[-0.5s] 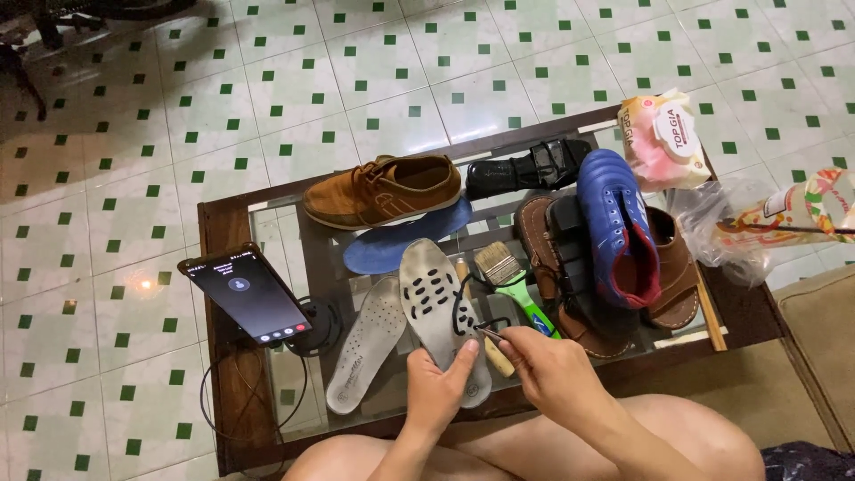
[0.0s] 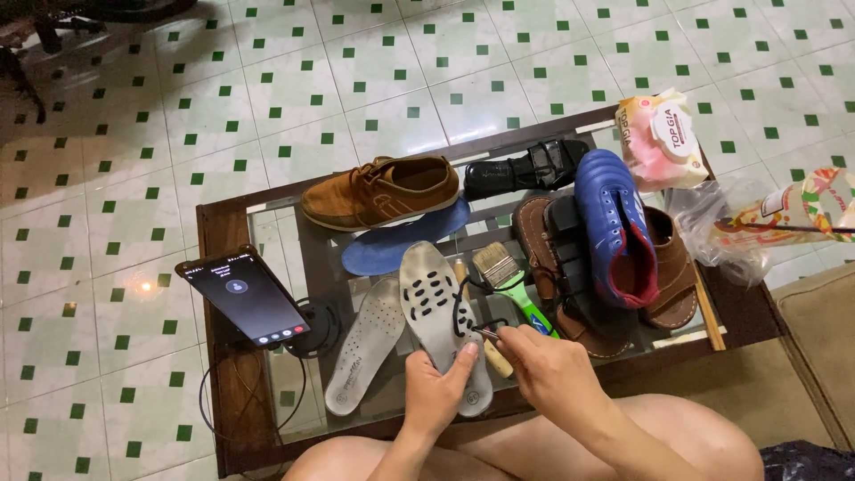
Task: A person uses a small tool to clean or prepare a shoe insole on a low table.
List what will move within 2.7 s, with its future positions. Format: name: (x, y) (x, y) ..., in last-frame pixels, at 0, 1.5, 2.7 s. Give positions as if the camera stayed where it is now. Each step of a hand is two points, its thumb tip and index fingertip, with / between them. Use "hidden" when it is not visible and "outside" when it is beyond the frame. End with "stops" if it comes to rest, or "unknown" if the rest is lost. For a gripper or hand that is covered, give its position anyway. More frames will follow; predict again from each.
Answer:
left hand: (471, 350)/(474, 360) (469, 351)/(475, 339) (469, 339)/(476, 334)

